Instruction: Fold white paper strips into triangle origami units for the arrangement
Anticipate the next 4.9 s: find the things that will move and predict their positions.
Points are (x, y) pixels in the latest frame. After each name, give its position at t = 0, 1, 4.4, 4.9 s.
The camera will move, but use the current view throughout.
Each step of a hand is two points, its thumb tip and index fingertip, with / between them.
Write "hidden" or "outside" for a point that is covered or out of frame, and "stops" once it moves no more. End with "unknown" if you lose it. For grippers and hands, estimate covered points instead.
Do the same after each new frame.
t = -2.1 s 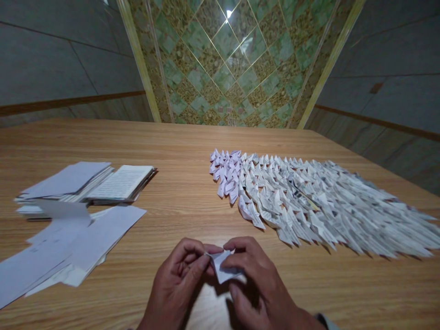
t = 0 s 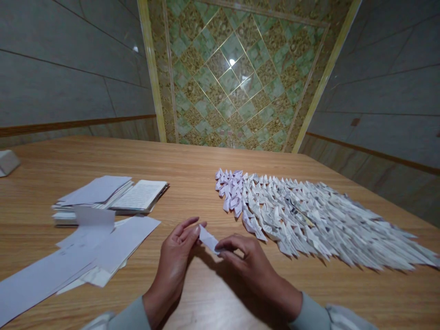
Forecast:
small folded paper boat: (210, 241) hidden (222, 200) (222, 200)
right hand: (221, 251)/(213, 252) (214, 213)/(215, 207) (239, 296)/(237, 307) (239, 296)/(238, 306)

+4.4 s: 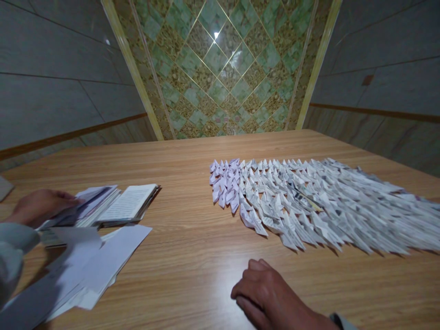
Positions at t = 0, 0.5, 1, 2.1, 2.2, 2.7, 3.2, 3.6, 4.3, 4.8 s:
white paper sheet: hidden hidden (115, 162) (241, 277) (239, 274) (242, 276) (237, 276) (237, 274) (237, 275) (238, 279)
right hand: (240, 298)/(239, 311) (239, 299)/(239, 310) (239, 292)/(228, 264) (250, 292)/(245, 293) (248, 304)/(246, 295) (256, 276)/(245, 259) (251, 277)/(245, 271) (251, 280)/(246, 276) (245, 295)/(251, 298) (245, 302)/(257, 304)

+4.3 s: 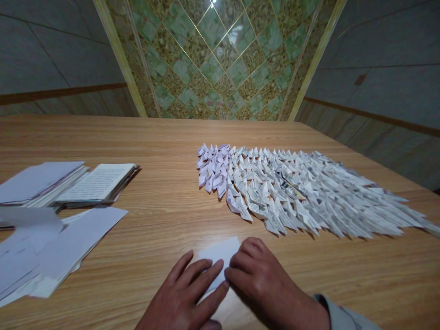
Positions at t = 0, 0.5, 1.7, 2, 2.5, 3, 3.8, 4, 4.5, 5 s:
white paper sheet: (219, 258) (217, 262) (215, 247) (215, 247) (213, 260) (216, 269) (210, 267) (211, 265) (217, 262) (217, 256)
left hand: (224, 322)/(229, 286) (197, 309)/(209, 290) (195, 270)/(202, 263) (192, 266)/(198, 257) (205, 279)/(212, 275) (198, 273)/(210, 268) (193, 288)/(206, 287) (193, 286)/(204, 284) (205, 319)/(215, 278) (191, 302)/(216, 274)
right hand: (225, 276)/(231, 279) (225, 282)/(236, 284) (228, 255)/(238, 264) (225, 269)/(221, 239) (223, 278)/(224, 281) (228, 273)/(217, 278) (215, 255)/(222, 258) (218, 251)/(223, 254) (218, 248)/(223, 251) (219, 245)/(223, 249)

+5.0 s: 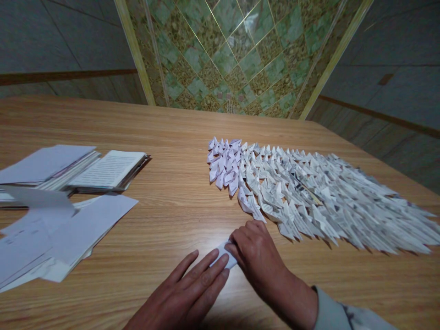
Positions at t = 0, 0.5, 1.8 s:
left hand: (199, 298)/(227, 274) (201, 314)/(225, 272) (223, 308)/(229, 274)
right hand: (228, 244)/(234, 248) (226, 240)/(232, 245) (228, 277)/(227, 270)

